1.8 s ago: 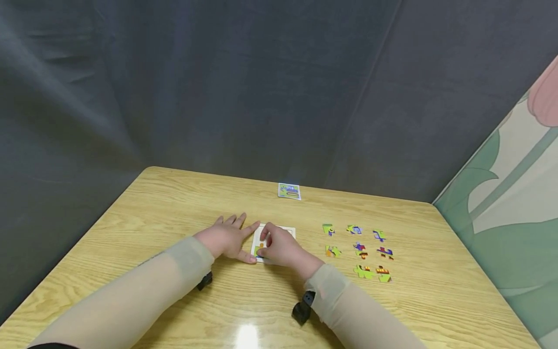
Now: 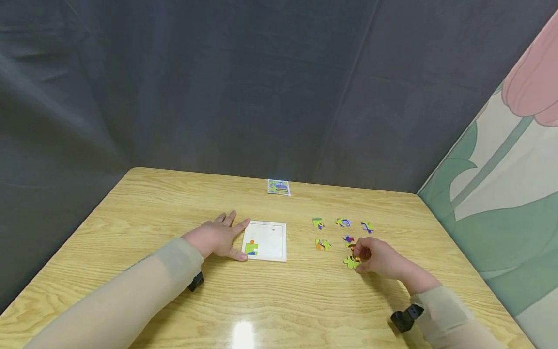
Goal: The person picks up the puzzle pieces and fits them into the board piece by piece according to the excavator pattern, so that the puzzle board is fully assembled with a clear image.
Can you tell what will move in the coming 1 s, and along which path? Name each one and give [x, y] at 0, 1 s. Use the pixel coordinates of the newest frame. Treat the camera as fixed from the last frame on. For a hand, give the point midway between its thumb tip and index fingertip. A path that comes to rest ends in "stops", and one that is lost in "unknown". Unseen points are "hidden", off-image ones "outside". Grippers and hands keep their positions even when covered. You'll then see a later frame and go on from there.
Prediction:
green edge puzzle piece: [352, 262] [284, 247]
right hand: [361, 265] [293, 243]

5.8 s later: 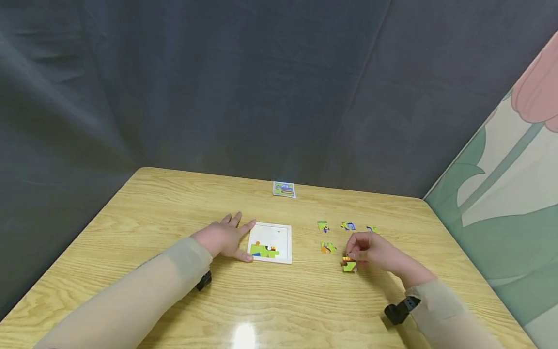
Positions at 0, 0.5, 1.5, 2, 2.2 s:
green corner puzzle piece with orange track: [349, 264] [304, 247] [280, 252] stops
right hand: [355, 256] [311, 239] [288, 244] stops

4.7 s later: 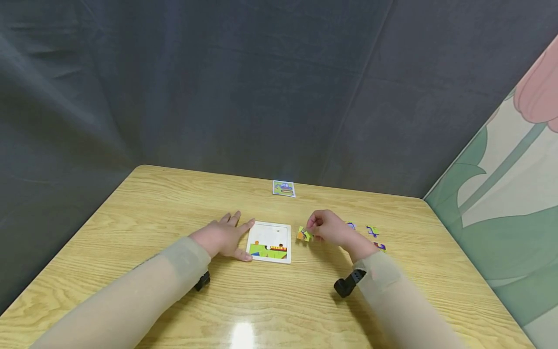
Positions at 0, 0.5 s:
green puzzle piece with orange bucket: [305, 235] [275, 235]
right hand: [314, 230] [283, 229]

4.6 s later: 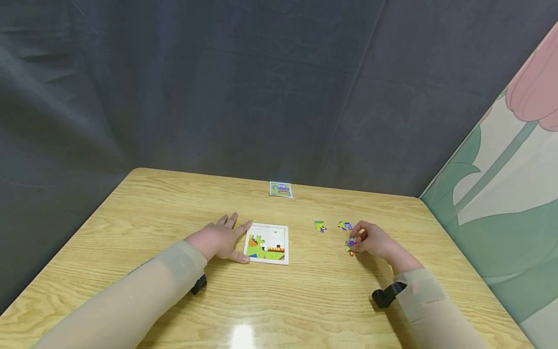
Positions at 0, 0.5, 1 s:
purple, green and red puzzle piece: [350, 245] [345, 244] [311, 245]
right hand: [358, 244] [351, 241] [319, 235]

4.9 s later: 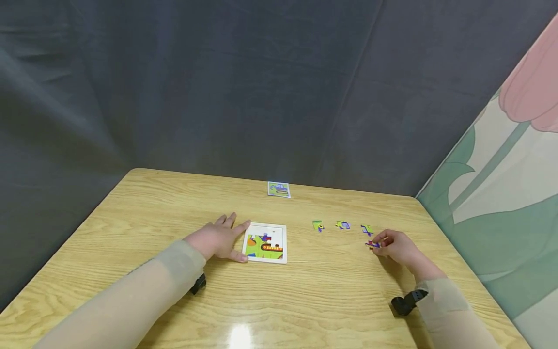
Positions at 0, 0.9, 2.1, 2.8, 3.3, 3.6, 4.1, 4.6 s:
purple and red edge puzzle piece: [373, 245] [369, 247] [292, 237] [275, 238] stops
right hand: [380, 248] [376, 249] [301, 233] [284, 237] stops

